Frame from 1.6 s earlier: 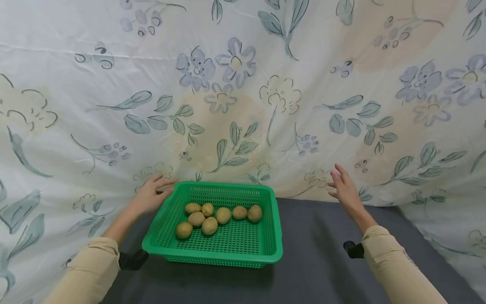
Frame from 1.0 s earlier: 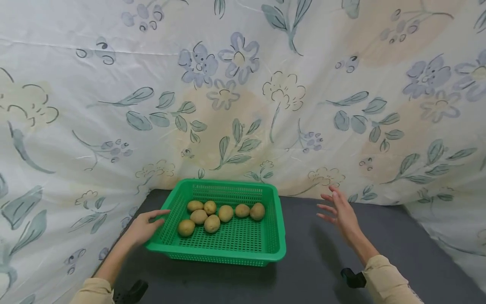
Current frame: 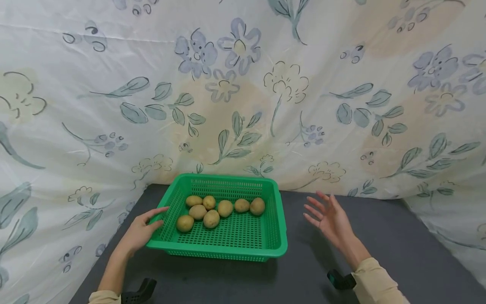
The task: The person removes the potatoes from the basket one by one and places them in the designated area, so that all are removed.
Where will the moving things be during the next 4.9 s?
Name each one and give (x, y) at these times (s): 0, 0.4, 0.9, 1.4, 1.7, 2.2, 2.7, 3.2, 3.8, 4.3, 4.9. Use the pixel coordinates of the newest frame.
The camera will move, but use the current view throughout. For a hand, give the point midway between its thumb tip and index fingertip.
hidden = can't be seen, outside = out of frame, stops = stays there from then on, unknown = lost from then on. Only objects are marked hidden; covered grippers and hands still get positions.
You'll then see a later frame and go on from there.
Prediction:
large brown potato: (257, 206) (257, 206) (257, 206) (257, 206) (257, 206) (257, 206) (257, 206) (250, 205) (248, 204) (248, 201) (245, 193)
right hand: (325, 192) (303, 177) (277, 176) (268, 179) (269, 186) (267, 194) (261, 197) (261, 198) (251, 201) (251, 196) (249, 187)

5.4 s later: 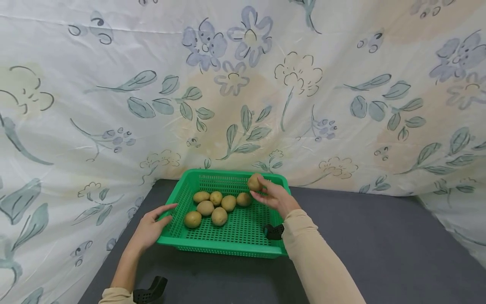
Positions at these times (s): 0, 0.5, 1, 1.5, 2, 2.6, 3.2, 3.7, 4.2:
large brown potato: (255, 182) (256, 175) (259, 169) (272, 163) (298, 165) (312, 175) (318, 198) (310, 209) (305, 211)
right hand: (260, 177) (263, 171) (267, 165) (278, 160) (303, 160) (317, 170) (320, 195) (311, 205) (306, 205)

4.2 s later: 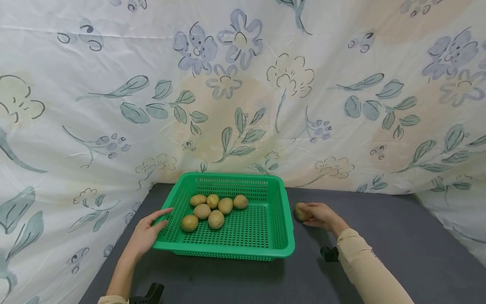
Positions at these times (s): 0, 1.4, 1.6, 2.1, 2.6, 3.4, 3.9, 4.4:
right hand: (303, 207) (332, 200) (339, 194) (344, 179) (340, 170) (312, 156) (296, 155) (282, 160)

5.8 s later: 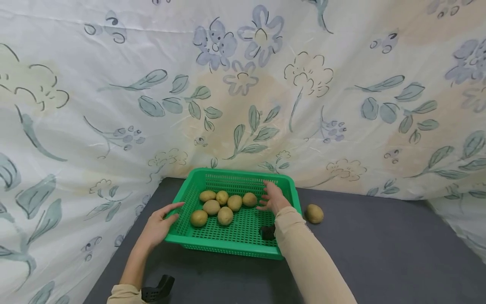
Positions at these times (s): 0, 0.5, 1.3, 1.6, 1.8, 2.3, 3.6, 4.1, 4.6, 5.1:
small yellow-brown potato: (250, 199) (250, 199) (248, 200) (249, 197) (249, 194) (250, 183) (264, 168) (276, 165) (294, 167) (311, 175)
right hand: (266, 186) (262, 191) (255, 195) (257, 193) (255, 189) (255, 178) (271, 163) (283, 160) (299, 163) (317, 171)

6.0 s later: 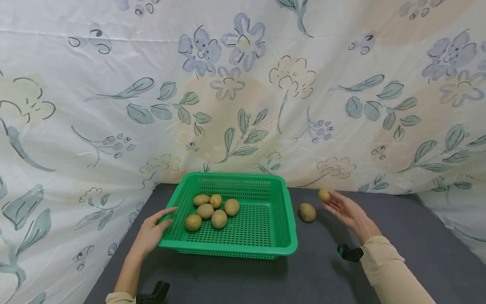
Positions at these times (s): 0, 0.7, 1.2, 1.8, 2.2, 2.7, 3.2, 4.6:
small yellow-brown potato: (324, 195) (326, 207) (324, 211) (323, 214) (322, 212) (322, 212) (322, 213) (326, 216)
right hand: (332, 191) (333, 203) (330, 205) (326, 208) (327, 206) (337, 202) (330, 208) (332, 210)

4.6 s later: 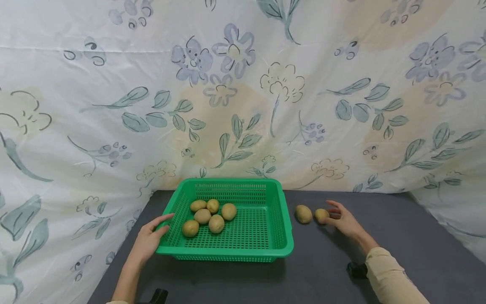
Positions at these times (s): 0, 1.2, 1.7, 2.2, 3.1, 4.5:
right hand: (327, 210) (358, 187) (345, 175) (327, 161) (273, 168) (224, 197)

